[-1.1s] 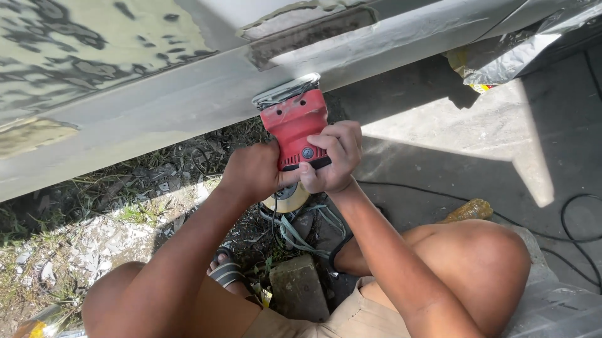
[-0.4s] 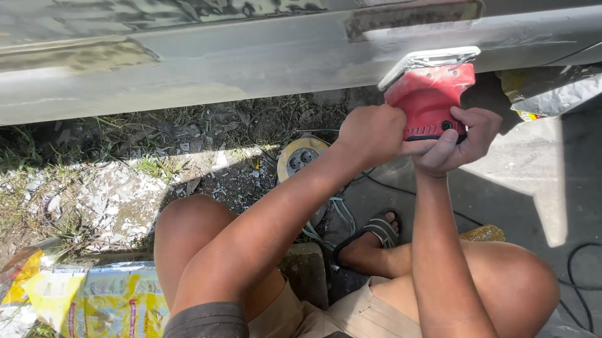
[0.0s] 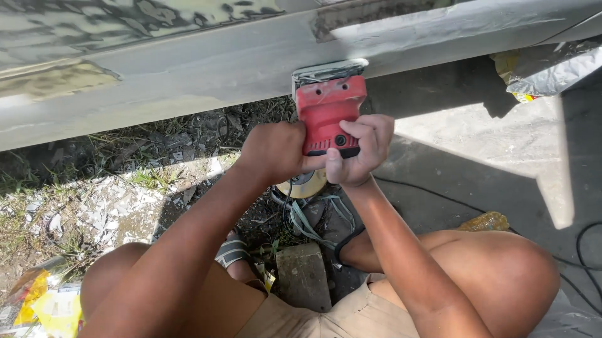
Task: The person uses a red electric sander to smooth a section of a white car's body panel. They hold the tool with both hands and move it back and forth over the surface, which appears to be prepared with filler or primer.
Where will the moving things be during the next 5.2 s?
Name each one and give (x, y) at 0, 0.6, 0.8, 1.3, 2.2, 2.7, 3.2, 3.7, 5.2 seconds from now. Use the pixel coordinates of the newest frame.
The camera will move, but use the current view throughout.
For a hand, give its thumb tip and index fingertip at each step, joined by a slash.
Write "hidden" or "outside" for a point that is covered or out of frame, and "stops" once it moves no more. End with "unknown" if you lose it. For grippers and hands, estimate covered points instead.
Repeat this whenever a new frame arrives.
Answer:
red electric sander: (330, 111) (317, 112) (336, 107) (373, 102) (391, 93) (306, 108) (296, 115) (365, 98) (303, 115)
left hand: (332, 158)/(294, 147) (318, 159)/(285, 150) (338, 157)/(299, 147) (378, 147)/(337, 140) (387, 140)/(357, 130) (291, 126)/(276, 141) (317, 155)/(267, 124) (337, 162)/(307, 120) (334, 158)/(308, 154)
right hand: (326, 153)/(342, 127) (319, 153)/(328, 133) (341, 153)/(348, 130) (385, 140)/(392, 120) (424, 100)/(423, 110) (280, 138)/(324, 129) (290, 146)/(317, 129) (322, 125)/(381, 116) (315, 151)/(332, 124)

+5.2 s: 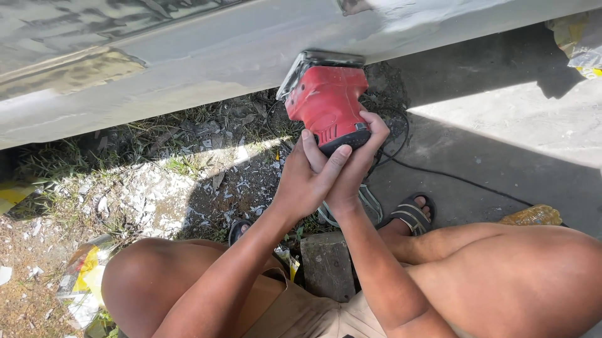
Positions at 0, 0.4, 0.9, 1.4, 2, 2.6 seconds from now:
left hand: (361, 145)/(334, 141) (366, 143)/(336, 137) (363, 142)/(333, 138) (364, 139)/(333, 136) (370, 141)/(340, 138) (354, 142)/(345, 128)
right hand: (341, 137)/(360, 108) (343, 135)/(365, 108) (339, 134)/(357, 106) (334, 136)/(352, 108) (331, 124)/(367, 105) (317, 122)/(370, 110)

